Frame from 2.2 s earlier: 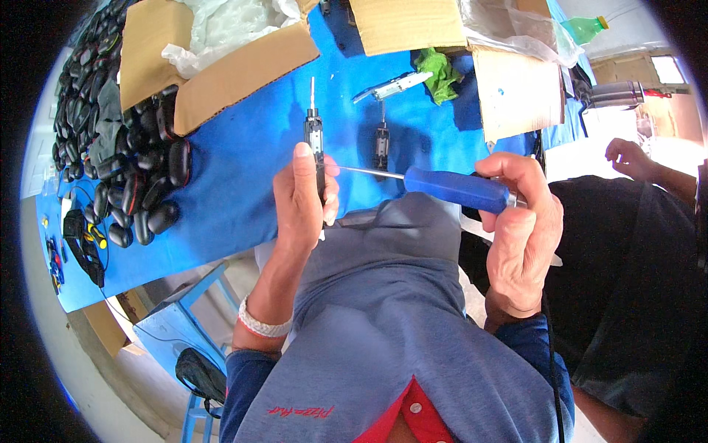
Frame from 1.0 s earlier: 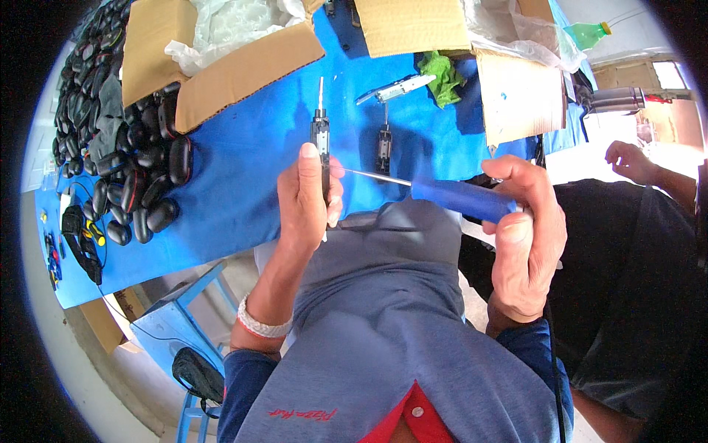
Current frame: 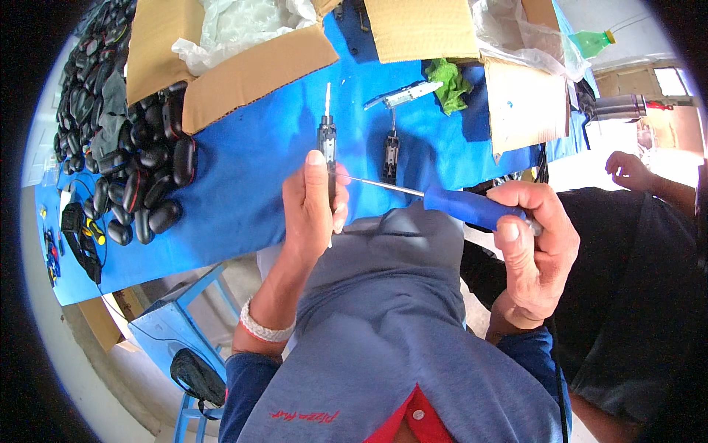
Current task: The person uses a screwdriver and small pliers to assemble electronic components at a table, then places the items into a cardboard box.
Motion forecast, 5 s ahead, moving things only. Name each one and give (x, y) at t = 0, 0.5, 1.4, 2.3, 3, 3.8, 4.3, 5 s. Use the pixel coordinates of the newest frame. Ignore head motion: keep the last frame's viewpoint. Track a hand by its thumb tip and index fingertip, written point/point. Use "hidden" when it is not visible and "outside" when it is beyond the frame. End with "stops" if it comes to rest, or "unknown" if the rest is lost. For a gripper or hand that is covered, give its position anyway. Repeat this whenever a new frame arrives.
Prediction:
right hand: (499, 218)/(499, 200) (508, 219)/(496, 203) (503, 212)/(508, 180) (497, 222)/(504, 200) (501, 223)/(500, 192) (505, 229)/(504, 187) (495, 230)/(500, 201) (525, 228)/(498, 192)

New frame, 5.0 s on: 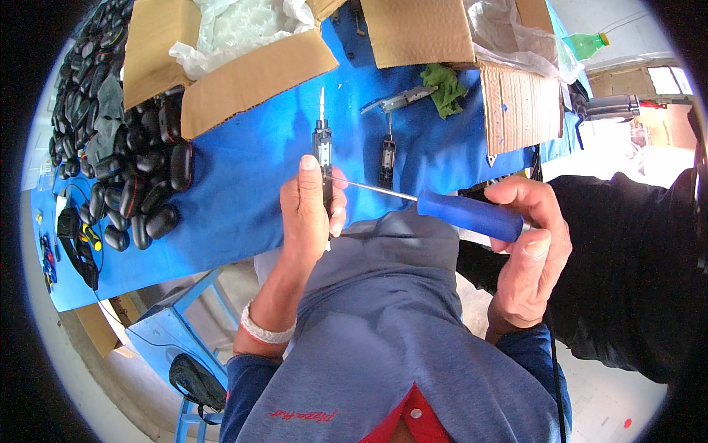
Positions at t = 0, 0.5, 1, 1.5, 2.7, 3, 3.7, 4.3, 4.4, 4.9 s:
blue-handled screwdriver: (437, 205) (436, 198) (430, 201) (434, 199) (400, 108) stops
right hand: (522, 232)/(495, 196) (507, 216)/(504, 185) (505, 230)/(499, 195) (496, 222)/(497, 205) (425, 144)/(436, 128) (427, 143)/(432, 136) (349, 182)/(346, 176) (342, 186)/(343, 175) (340, 184)/(341, 173) (358, 36)/(372, 30)

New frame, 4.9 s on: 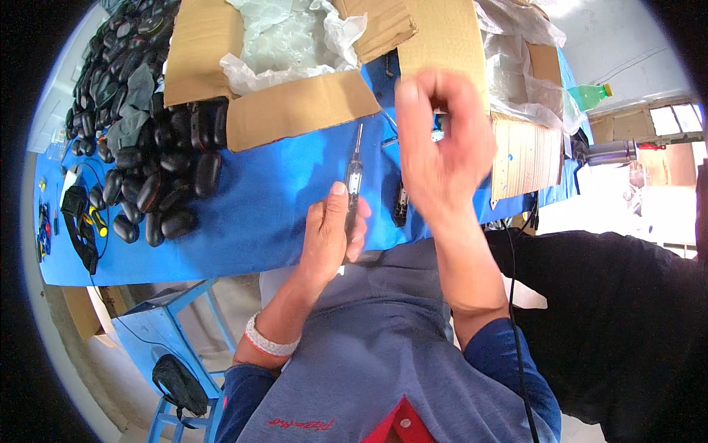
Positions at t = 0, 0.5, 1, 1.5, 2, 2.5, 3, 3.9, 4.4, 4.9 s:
long black electric toothbrush assembly: (353, 197) (339, 199) (342, 199) (347, 206) (344, 212) (469, 150) stops
left hand: (333, 184)/(362, 217) (321, 182)/(355, 217) (321, 178)/(353, 214) (325, 185)/(355, 222) (318, 184)/(352, 219) (314, 172)/(359, 199) (319, 181)/(342, 222) (320, 185)/(341, 224) (317, 189)/(336, 227) (317, 189)/(337, 230)
right hand: (401, 91)/(413, 88) (371, 1)/(364, 4) (377, 172)/(370, 167) (365, 181)/(352, 173) (378, 242)/(372, 226) (399, 207)/(396, 189) (422, 226)/(442, 212) (421, 225)/(451, 207) (417, 215)/(445, 184) (447, 198)/(452, 174)

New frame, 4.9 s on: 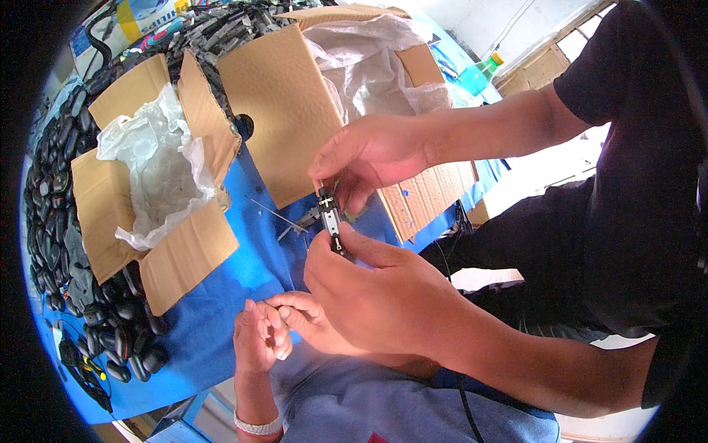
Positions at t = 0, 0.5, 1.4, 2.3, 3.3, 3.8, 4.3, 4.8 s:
right hand: (334, 285)/(330, 261) (330, 294)/(340, 262) (283, 311)/(272, 302) (284, 308)/(273, 301) (279, 312)/(268, 304) (281, 311)/(269, 304) (282, 310)/(270, 304) (270, 331)/(262, 295)

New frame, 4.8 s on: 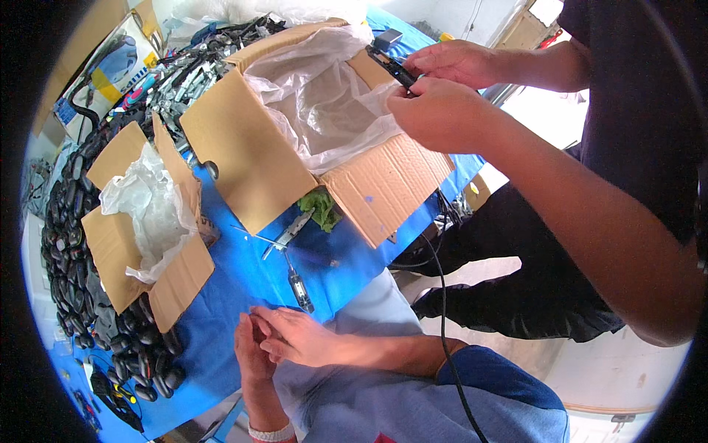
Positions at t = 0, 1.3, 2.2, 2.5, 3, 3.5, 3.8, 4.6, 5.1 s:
left hand: (236, 314)/(261, 333) (260, 319)/(274, 323) (260, 307)/(256, 316) (282, 317)/(270, 322) (278, 327)/(260, 324) (275, 331)/(263, 337) (275, 330)/(263, 335) (282, 293)/(277, 307) (275, 294)/(275, 312)
right hand: (267, 341)/(257, 310) (266, 329)/(258, 314) (284, 304)/(283, 289) (285, 316)/(278, 301) (286, 316)/(278, 300) (285, 317)/(278, 303) (284, 322)/(276, 310) (296, 309)/(296, 304) (329, 260)/(334, 258)

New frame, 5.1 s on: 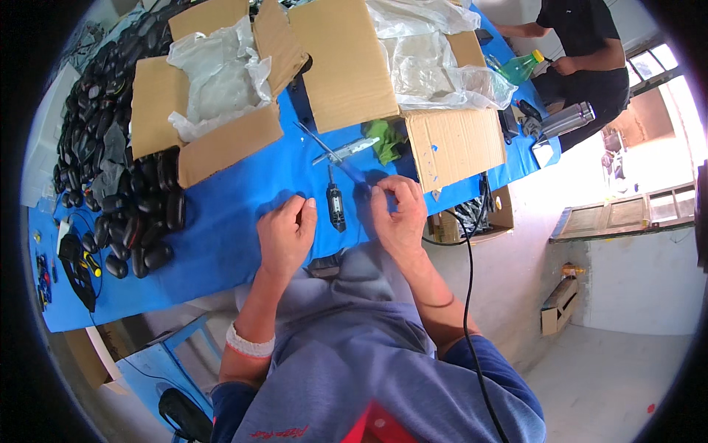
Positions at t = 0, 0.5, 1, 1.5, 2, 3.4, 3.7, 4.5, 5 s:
blue-handled screwdriver: (337, 158) (337, 158) (337, 158) (337, 158) (337, 158) (344, 164) (347, 164) (386, 229) (379, 233)
short black motor with metal shaft: (334, 202) (334, 202) (335, 203) (335, 202) (303, 202) (289, 193) (297, 197) stops
left hand: (310, 202)/(300, 220) (306, 203)/(297, 221) (307, 203)/(297, 221) (309, 203)/(298, 221) (289, 200)/(302, 223) (285, 199)/(297, 215) (295, 203)/(303, 215) stops
right hand: (376, 190)/(382, 189) (335, 215)/(353, 199) (343, 218)/(354, 204) (339, 220)/(349, 210) (306, 223)/(316, 209) (366, 190)/(375, 174) (364, 191)/(373, 175) (422, 247)/(428, 236) (413, 247)/(416, 239)

